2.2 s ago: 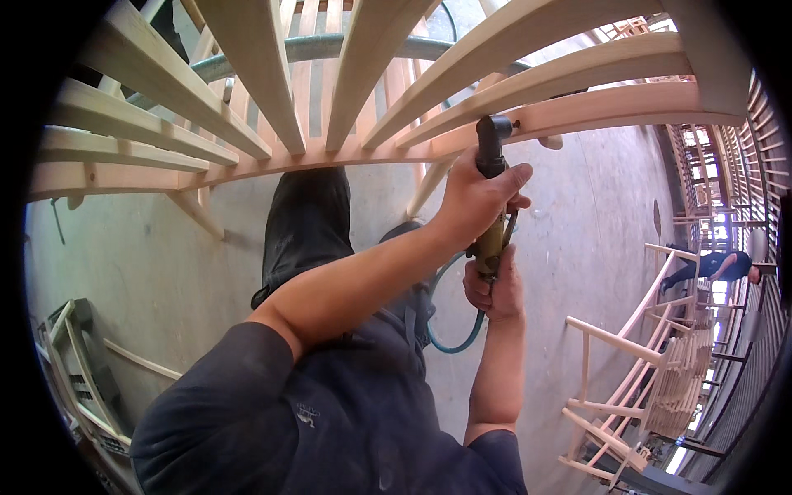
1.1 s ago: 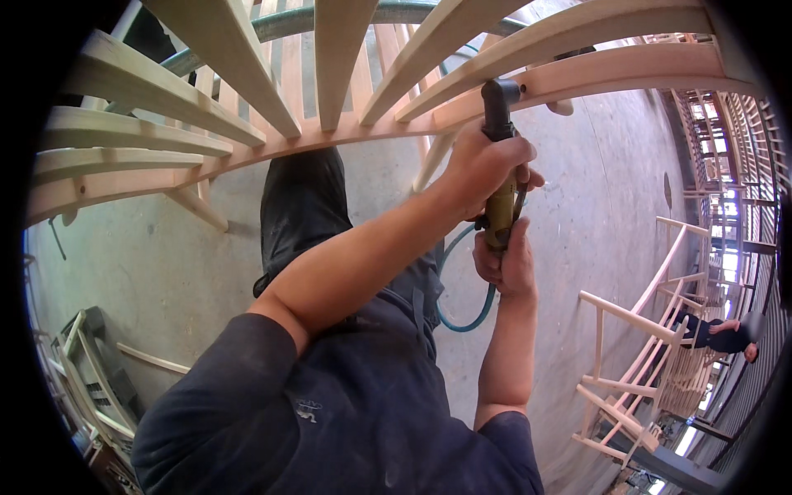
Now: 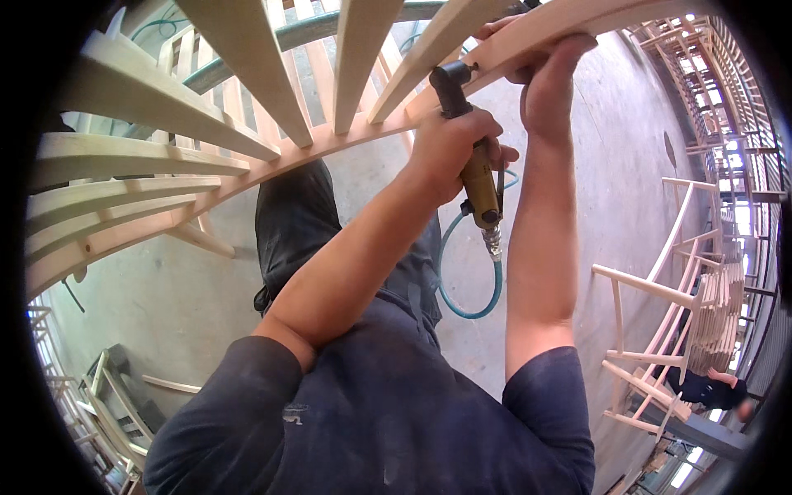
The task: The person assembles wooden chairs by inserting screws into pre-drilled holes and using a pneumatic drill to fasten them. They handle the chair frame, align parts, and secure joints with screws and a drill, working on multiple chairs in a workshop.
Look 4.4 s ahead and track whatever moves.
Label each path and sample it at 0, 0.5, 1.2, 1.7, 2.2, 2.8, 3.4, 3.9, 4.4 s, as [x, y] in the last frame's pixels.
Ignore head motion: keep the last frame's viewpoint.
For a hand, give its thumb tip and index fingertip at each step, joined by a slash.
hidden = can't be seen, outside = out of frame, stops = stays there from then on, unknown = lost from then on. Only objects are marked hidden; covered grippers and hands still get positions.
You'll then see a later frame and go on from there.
right hand: [591, 46]/[508, 19] [599, 41]/[503, 26] [590, 35]/[496, 26] [592, 31]/[497, 25] [597, 36]/[495, 25] [606, 31]/[494, 29] [601, 26]/[496, 23] [575, 113]/[536, 80] [453, 212]/[499, 177]

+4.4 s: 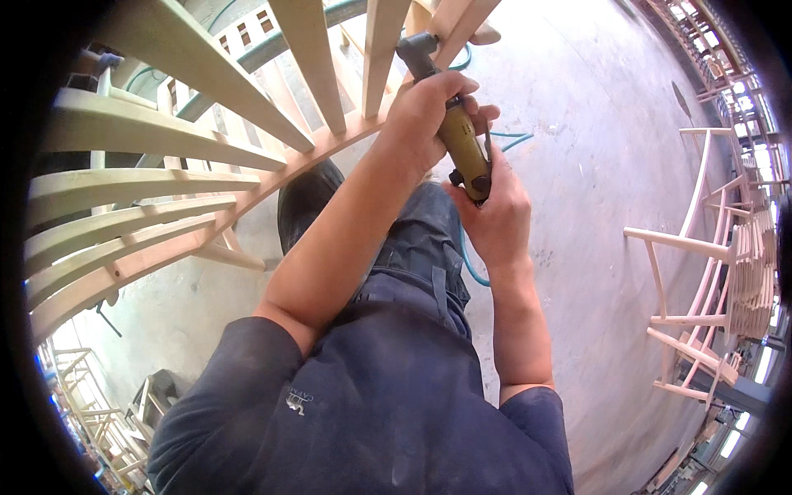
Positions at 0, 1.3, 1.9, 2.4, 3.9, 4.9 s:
left hand: [469, 78]/[470, 87] [463, 93]/[468, 103] [461, 90]/[464, 101] [463, 90]/[466, 104] [467, 105]/[460, 110] [465, 96]/[465, 105]
right hand: [452, 187]/[490, 143] outside/[437, 7] outside/[438, 5] stops

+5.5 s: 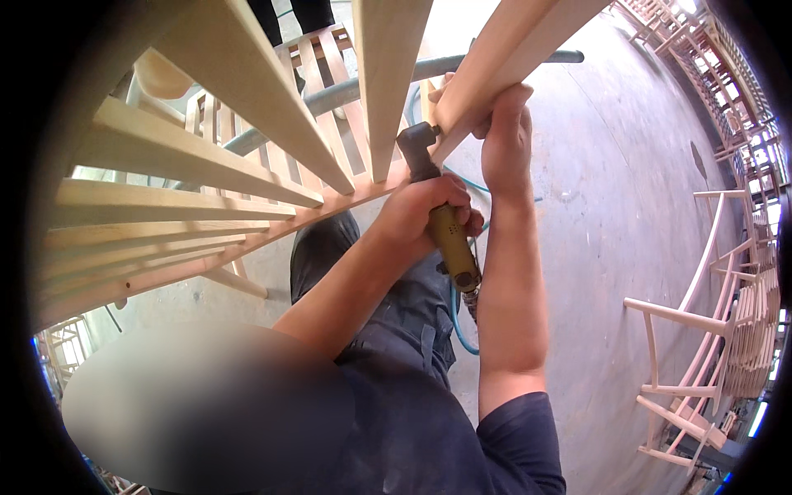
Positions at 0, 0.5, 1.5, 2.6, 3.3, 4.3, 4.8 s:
yellow and black pneumatic angle drill: [441, 214] [441, 212] [438, 211] [441, 211] [441, 211] [457, 212] [450, 265]
left hand: [458, 194]/[455, 203] [458, 189]/[458, 199] [462, 187]/[462, 193] [467, 187]/[463, 193] [464, 187]/[461, 193] [474, 193]/[469, 199] [474, 253]/[468, 249]
right hand: [526, 82]/[448, 95] [527, 83]/[450, 92] [543, 84]/[456, 82] [547, 81]/[462, 77] [539, 84]/[468, 73] [542, 84]/[455, 94] [560, 201]/[522, 169]

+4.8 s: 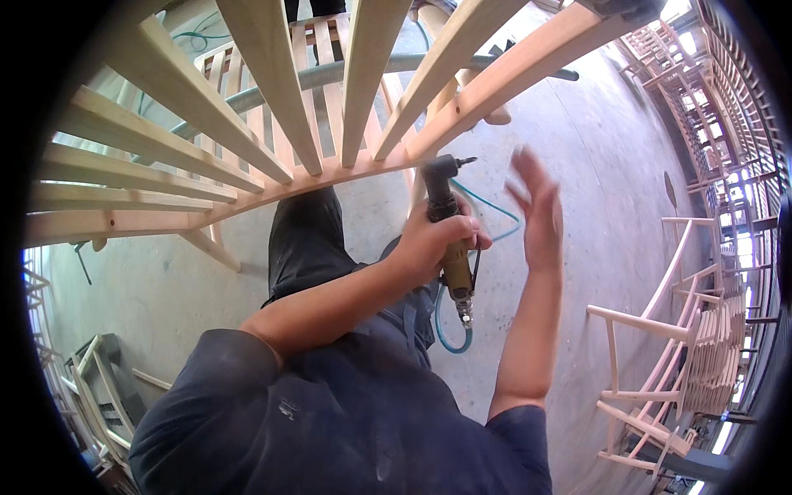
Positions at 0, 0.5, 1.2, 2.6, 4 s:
yellow and black pneumatic angle drill: [449, 231] [457, 241] [455, 242] [465, 264] [457, 249]
left hand: [472, 221]/[466, 218] [453, 168]/[469, 198] [440, 144]/[460, 200] [481, 236]/[481, 236] [477, 220]/[467, 228]
right hand: [551, 184]/[516, 159] [442, 284]/[459, 284] [430, 290]/[440, 298] [449, 344]/[468, 326] [455, 316]/[462, 317]

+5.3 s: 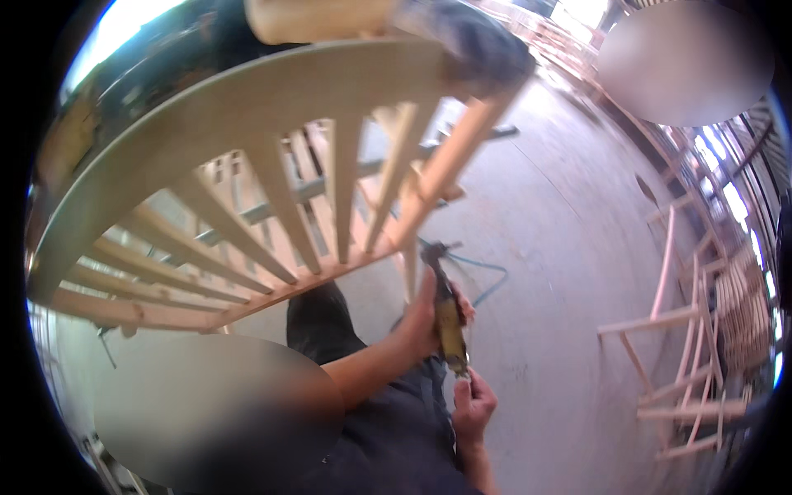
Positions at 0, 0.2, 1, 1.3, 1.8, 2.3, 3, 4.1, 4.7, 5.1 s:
yellow and black pneumatic angle drill: [445, 309] [448, 312] [435, 308] [431, 269] [433, 260] [430, 260] stops
left hand: [426, 265]/[455, 289] [463, 289]/[461, 301] [441, 284]/[440, 294] [437, 250]/[436, 256] [445, 239]/[443, 246] [442, 242]/[442, 250] [437, 247]/[438, 251] stops
right hand: [462, 380]/[464, 370] [460, 379]/[465, 370] [476, 365]/[469, 355] [481, 323]/[472, 319] [506, 281]/[494, 286] [484, 150]/[431, 170] stops

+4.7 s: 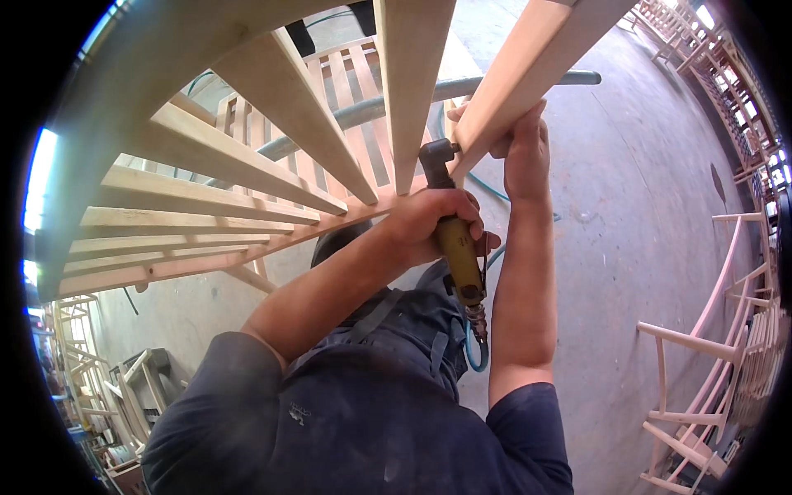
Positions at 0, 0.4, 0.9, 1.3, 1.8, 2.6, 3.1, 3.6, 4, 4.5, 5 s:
left hand: [468, 206]/[472, 218] [471, 204]/[475, 215] [470, 201]/[475, 208] [470, 201]/[475, 212] [474, 199]/[474, 211] [477, 197]/[481, 209] [483, 199]/[484, 203] [483, 198]/[484, 207] [480, 198]/[483, 211] [476, 199]/[477, 213] [473, 199]/[478, 213]
right hand: [538, 92]/[476, 110] [541, 93]/[475, 109] [541, 96]/[475, 102] [540, 96]/[475, 101] [545, 94]/[486, 93] [452, 300]/[490, 260] [451, 291]/[487, 262] [443, 295]/[493, 258] [452, 288]/[503, 249] [459, 296]/[495, 260] [440, 295]/[473, 258]

